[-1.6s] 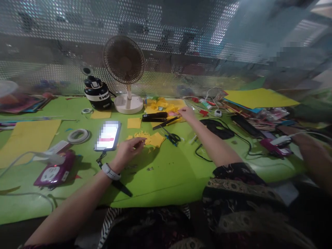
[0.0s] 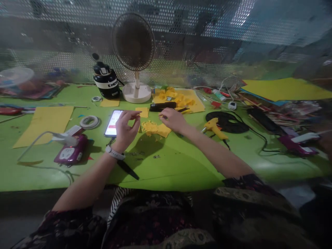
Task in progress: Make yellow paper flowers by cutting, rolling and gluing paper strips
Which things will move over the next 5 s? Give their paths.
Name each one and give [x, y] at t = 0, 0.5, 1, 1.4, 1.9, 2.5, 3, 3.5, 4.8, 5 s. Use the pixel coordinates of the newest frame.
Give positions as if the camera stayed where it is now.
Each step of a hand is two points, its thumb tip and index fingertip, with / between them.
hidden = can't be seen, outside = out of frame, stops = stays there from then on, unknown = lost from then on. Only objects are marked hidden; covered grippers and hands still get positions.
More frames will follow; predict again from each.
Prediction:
small yellow paper square: [142, 111] [139, 112] [139, 111] [139, 111] [141, 110] [141, 112] [147, 125] [157, 125] stops
left hand: [138, 117]/[140, 113] [134, 115]/[136, 110] [133, 114]/[134, 109] [133, 113]/[134, 110] [135, 116]/[136, 112] [137, 113]/[139, 115] [147, 123]/[149, 125] [153, 127]/[156, 127] [157, 132]/[160, 132] [157, 133]/[160, 133]
right hand: [161, 117]/[158, 117] [144, 116]/[142, 117] [143, 113]/[144, 114] [142, 113]/[145, 116] [142, 113]/[145, 114] [142, 106]/[144, 108] [152, 129]/[149, 128] [160, 128]/[162, 130] [160, 131]/[164, 133] [161, 131]/[164, 133]

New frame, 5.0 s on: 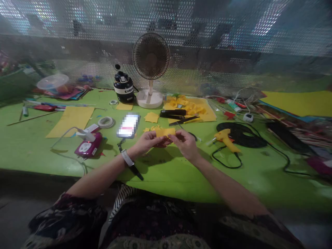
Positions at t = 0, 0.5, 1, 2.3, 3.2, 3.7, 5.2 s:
left hand: [165, 138]/[168, 138] [165, 138]/[167, 138] [165, 138]/[167, 138] [165, 139]/[165, 138] [158, 129]/[156, 130] [161, 134]/[159, 133] [166, 143]/[167, 143]
right hand: [169, 137]/[172, 139] [168, 136]/[172, 139] [168, 134]/[173, 134] [166, 138]/[170, 141] [166, 138]/[169, 140] [161, 143]/[162, 145] [166, 137]/[169, 139]

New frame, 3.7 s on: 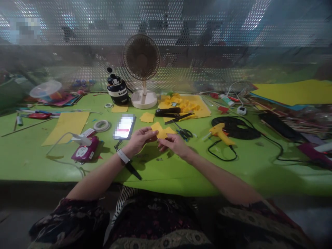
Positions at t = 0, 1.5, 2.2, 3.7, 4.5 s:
left hand: [156, 133]/[154, 132] [162, 142]/[163, 141] [162, 141]/[163, 143] [162, 140]/[160, 144] [160, 135]/[158, 139]
right hand: [156, 142]/[158, 144] [161, 136]/[164, 137] [161, 136]/[164, 138] [161, 135]/[166, 141] [159, 138]/[164, 143]

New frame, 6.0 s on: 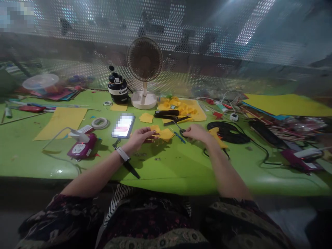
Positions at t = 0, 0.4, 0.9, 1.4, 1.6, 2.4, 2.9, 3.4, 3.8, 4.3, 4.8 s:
black-handled scissors: [182, 130] [170, 131] [165, 136] stops
left hand: [156, 132]/[155, 133] [154, 129]/[153, 129] [153, 126]/[151, 128] [153, 127]/[151, 128] stops
right hand: [183, 135]/[188, 139] [166, 138]/[173, 135] [162, 143]/[166, 141] [161, 143]/[166, 141] [162, 142]/[166, 141] [162, 142]/[165, 141] [161, 140]/[166, 140] stops

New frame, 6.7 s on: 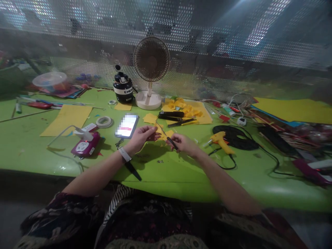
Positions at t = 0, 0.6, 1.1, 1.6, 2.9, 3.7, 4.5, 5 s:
small yellow paper square: [157, 129] [157, 129] [157, 129] [157, 129] [157, 130] [157, 131] [163, 134] [154, 134]
black-handled scissors: [169, 139] [168, 139] [168, 138] [168, 138] [183, 125] [183, 131] [187, 132] [187, 132]
left hand: [157, 128]/[156, 131] [155, 128]/[155, 130] [156, 128]/[155, 130] [155, 128]/[155, 130] [156, 131]/[156, 127] [155, 130]/[152, 132] [159, 132]/[158, 134] [156, 135]/[153, 138]
right hand: [161, 143]/[170, 145] [162, 142]/[170, 145] [160, 142]/[170, 145] [161, 142]/[169, 145] [181, 130]/[186, 133] [184, 134]/[187, 136] [164, 138]/[167, 142] [170, 139]/[168, 136]

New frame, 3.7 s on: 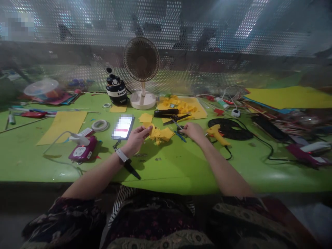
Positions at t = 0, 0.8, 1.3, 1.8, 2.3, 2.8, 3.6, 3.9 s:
small yellow paper square: [167, 133] [167, 133] [167, 133] [165, 135] [166, 135] [159, 131] [158, 134] [158, 134]
left hand: [150, 129]/[148, 131] [154, 130]/[154, 132] [153, 134]/[149, 137] [153, 143]/[144, 146] [154, 127]/[157, 135] [154, 129]/[158, 131] [159, 135]/[162, 136] [160, 135]/[161, 136]
right hand: [180, 131]/[183, 132] [159, 135]/[163, 140] [167, 137]/[165, 134] [166, 136]/[165, 136] [170, 127]/[167, 126] [163, 137]/[161, 137] stops

